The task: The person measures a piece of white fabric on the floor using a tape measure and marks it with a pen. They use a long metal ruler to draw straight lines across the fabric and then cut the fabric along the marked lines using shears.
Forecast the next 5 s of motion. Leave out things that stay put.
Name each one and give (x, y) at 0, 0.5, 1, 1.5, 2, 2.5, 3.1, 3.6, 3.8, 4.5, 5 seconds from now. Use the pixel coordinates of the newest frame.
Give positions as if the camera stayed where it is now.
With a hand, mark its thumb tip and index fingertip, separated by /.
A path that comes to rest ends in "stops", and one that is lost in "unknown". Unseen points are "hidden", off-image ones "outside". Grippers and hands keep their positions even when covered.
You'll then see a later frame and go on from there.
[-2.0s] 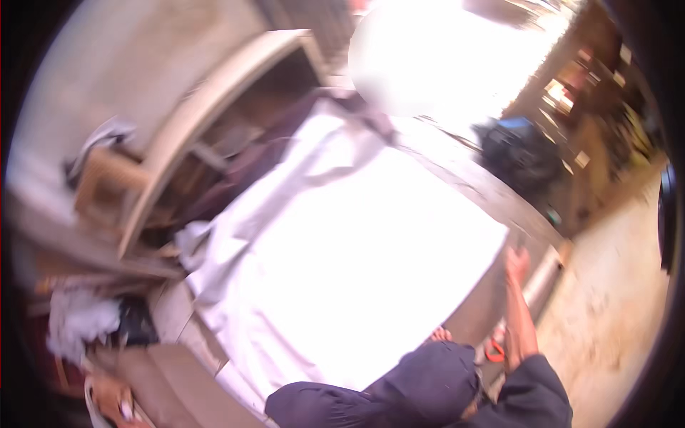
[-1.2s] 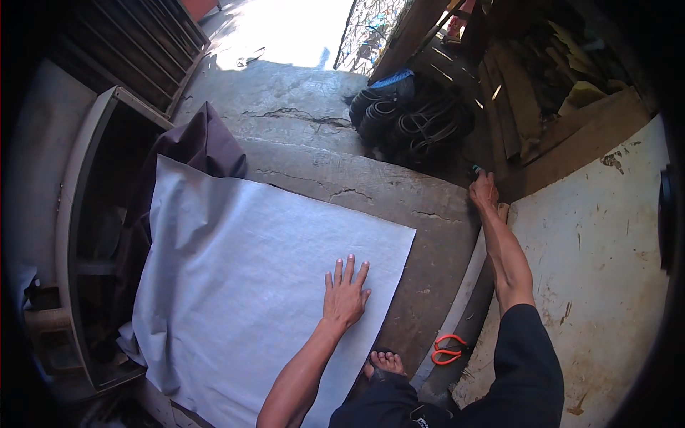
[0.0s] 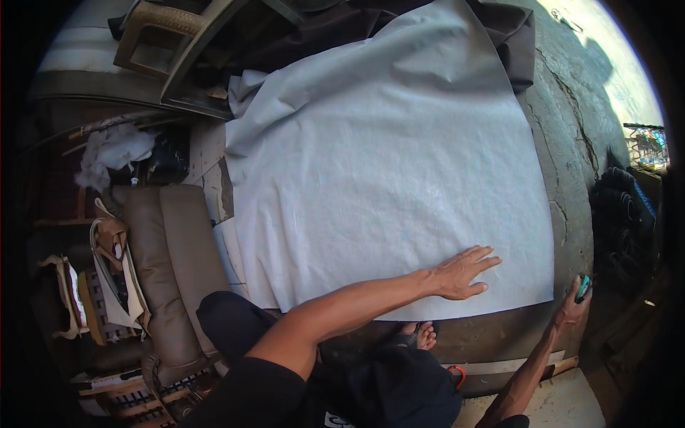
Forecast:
white fabric sheet with dark underside: (391, 171) (391, 171) (391, 171) (393, 173) (389, 181) (397, 178) (395, 176) (404, 191) (408, 194) (400, 185) (395, 169)
teal and pink tape measure: (583, 288) (472, 277) (477, 336) (473, 358) stops
black pen: hidden hidden hidden (531, 282) (542, 289) (546, 290) (550, 289) (553, 297) (553, 304) (546, 302) (540, 299)
left hand: (473, 289)/(490, 263) (280, 270)/(272, 258) (285, 295)/(286, 298) (272, 301)/(278, 302) (268, 292)/(273, 296) (266, 294)/(272, 302) (277, 292)/(282, 295) (265, 297)/(267, 297) (260, 294)/(267, 293) (262, 293)/(257, 287) (261, 283)/(255, 279)
right hand: (574, 278)/(584, 284) (471, 275)/(495, 261) (483, 336)/(510, 336) (514, 279)/(515, 289) (526, 287)/(533, 293) (532, 287)/(532, 292) (539, 282)/(534, 288) (538, 288)/(540, 289) (540, 295)/(540, 298) (529, 288)/(530, 295) (529, 291)/(527, 296)

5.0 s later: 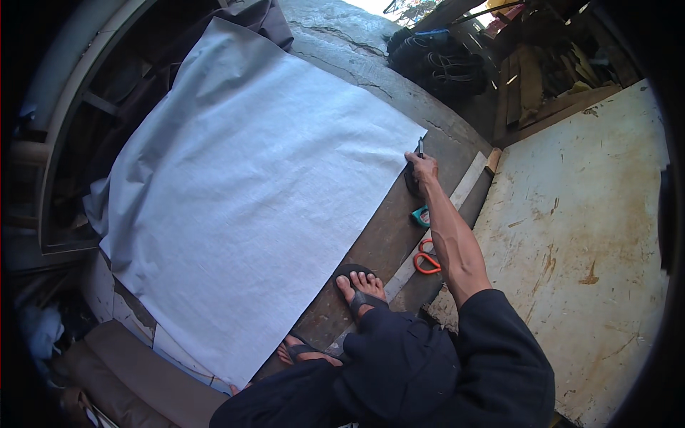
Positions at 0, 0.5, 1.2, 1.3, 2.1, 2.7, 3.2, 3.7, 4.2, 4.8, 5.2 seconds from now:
white fabric sheet with dark underside: (246, 193) (244, 187) (247, 185) (247, 184) (243, 180) (254, 187) (174, 153) (196, 160) (234, 181) (237, 188) (246, 183)
black pen: (420, 148) (420, 145) (425, 147) (427, 144) (423, 140) (447, 120) outside (403, 57) (421, 106) (413, 124) (415, 133)
left hand: (232, 370)/(226, 373) (226, 356)/(220, 358) (222, 345)/(216, 346) (220, 346)/(214, 347) (223, 353)/(218, 354) (239, 374)/(236, 374) (62, 359)/(63, 349) (151, 365)/(153, 364) (208, 371)/(210, 370) (228, 356)/(232, 355) (229, 352)/(236, 352)
right hand: (406, 152)/(409, 157) (407, 150)/(409, 155) (413, 149)/(416, 155) (410, 145)/(413, 152) (412, 146)/(421, 149) (428, 127)/(434, 129) outside (383, 61)/(385, 60) (409, 111)/(411, 112) (398, 129)/(403, 134) (395, 138)/(401, 144)

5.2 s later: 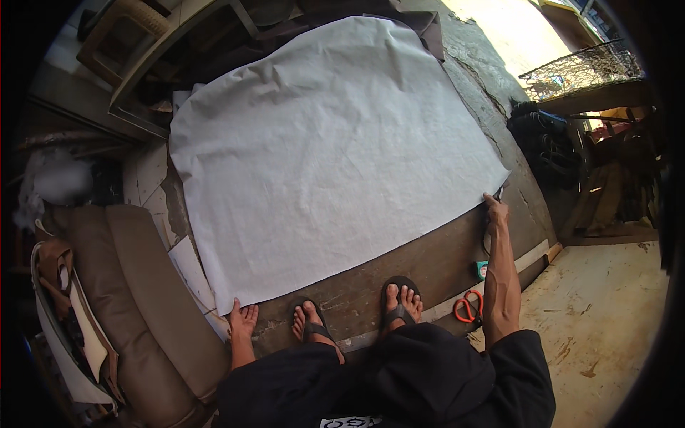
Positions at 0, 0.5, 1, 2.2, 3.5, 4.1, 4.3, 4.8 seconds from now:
black pen: (500, 195) (486, 191) (483, 185) (479, 191) (479, 197) (477, 211) (452, 229) (454, 239)
left hand: (231, 300)/(237, 303) (240, 302)/(245, 307) (257, 290)/(264, 296) (252, 290)/(256, 296) (264, 294)/(264, 300) (269, 295)/(272, 305) (272, 274)/(268, 272) (269, 255)/(257, 240)
right hand: (482, 190)/(484, 198) (473, 191)/(474, 199) (474, 182)/(474, 188) (466, 193)/(467, 200) (465, 197)/(467, 205) (469, 208)/(475, 214) (439, 232)/(455, 223) (416, 164)/(423, 148)

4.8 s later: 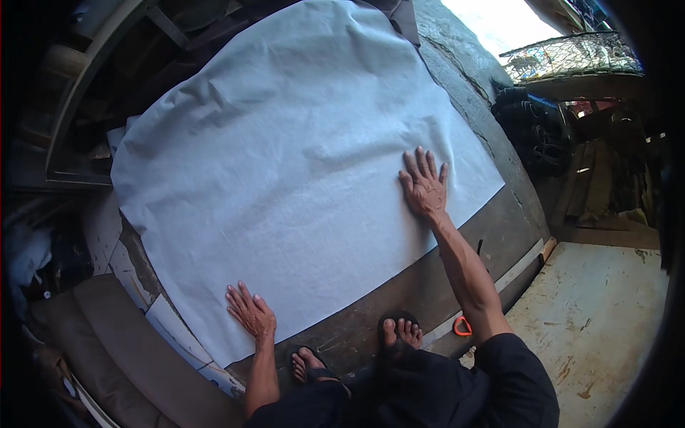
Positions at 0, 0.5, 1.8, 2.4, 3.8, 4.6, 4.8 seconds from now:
teal and pink tape measure: (478, 286) (478, 286) (323, 332) (264, 353) (255, 338) stops
black pen: (451, 253) (454, 264) (340, 310) (448, 252) (441, 233) (320, 304) (315, 310)
right hand: (403, 176)/(408, 155) (463, 189)/(475, 173) (324, 323)/(330, 309) (448, 220)/(445, 225) (424, 225)/(425, 238) (302, 311)/(308, 306) (307, 315)/(304, 309)

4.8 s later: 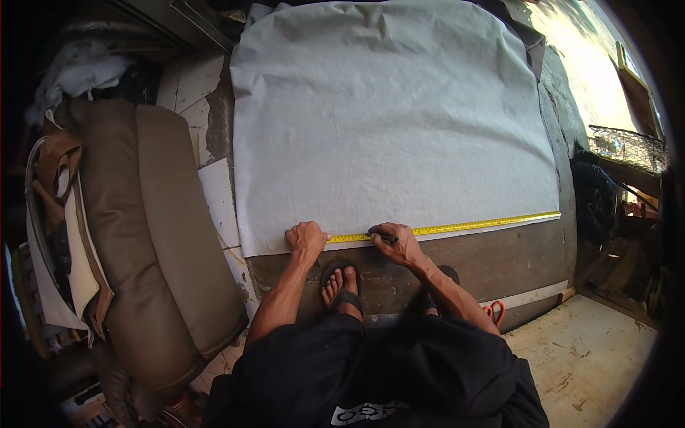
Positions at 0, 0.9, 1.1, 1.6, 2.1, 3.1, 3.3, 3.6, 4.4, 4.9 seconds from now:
white fabric sheet with dark underside: (394, 123) (394, 123) (394, 123) (394, 123) (394, 123) (389, 119) (396, 131) (397, 157) (395, 147) (395, 147)
teal and pink tape measure: (315, 239) (314, 238) (316, 239) (299, 229) (276, 244) hidden hidden hidden hidden (288, 279)
black pen: (383, 235) (381, 238) (387, 232) (494, 221) (514, 234) (525, 227) (529, 238) (526, 266) (496, 263) (496, 263)
left hand: (329, 237)/(314, 237) (328, 237)/(314, 237) (329, 237)/(315, 237) (312, 227)/(302, 229) (290, 239)/(285, 240) (246, 247)/(235, 248) (251, 262)/(243, 261) (256, 292)/(249, 291) (375, 199)/(373, 176) (313, 76)/(301, 66)
right hand: (375, 236)/(373, 230) (376, 240)/(372, 232) (384, 234)/(381, 224) (479, 220)/(490, 210) (503, 231)/(508, 230) (517, 213)/(517, 220) (516, 229)/(516, 233) (516, 261)/(518, 265) (402, 198)/(405, 175) (477, 85)/(488, 78)

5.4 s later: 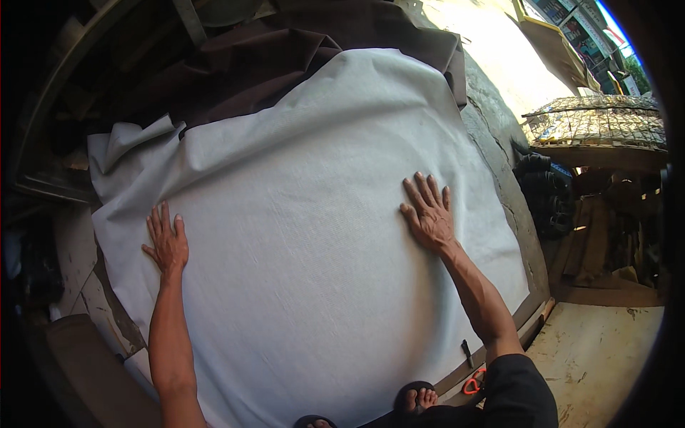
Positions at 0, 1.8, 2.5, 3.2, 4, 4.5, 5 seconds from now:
teal and pink tape measure: hidden outside outside outside (192, 310) (185, 310) (177, 308)
black pen: (467, 353) (354, 406) (372, 383) (408, 349) (410, 203) (392, 195) (388, 192)
left hand: (178, 218)/(163, 204) outside (357, 393)/(349, 379) (318, 399)/(308, 383) (202, 285)/(195, 286) (196, 287)/(186, 289) (192, 288)/(177, 289)
right hand: (404, 207)/(409, 180) (353, 405)/(352, 392) (356, 393)/(359, 388) (382, 345)/(388, 342) (393, 204)/(412, 182) (377, 199)/(395, 177) (377, 197)/(394, 171)

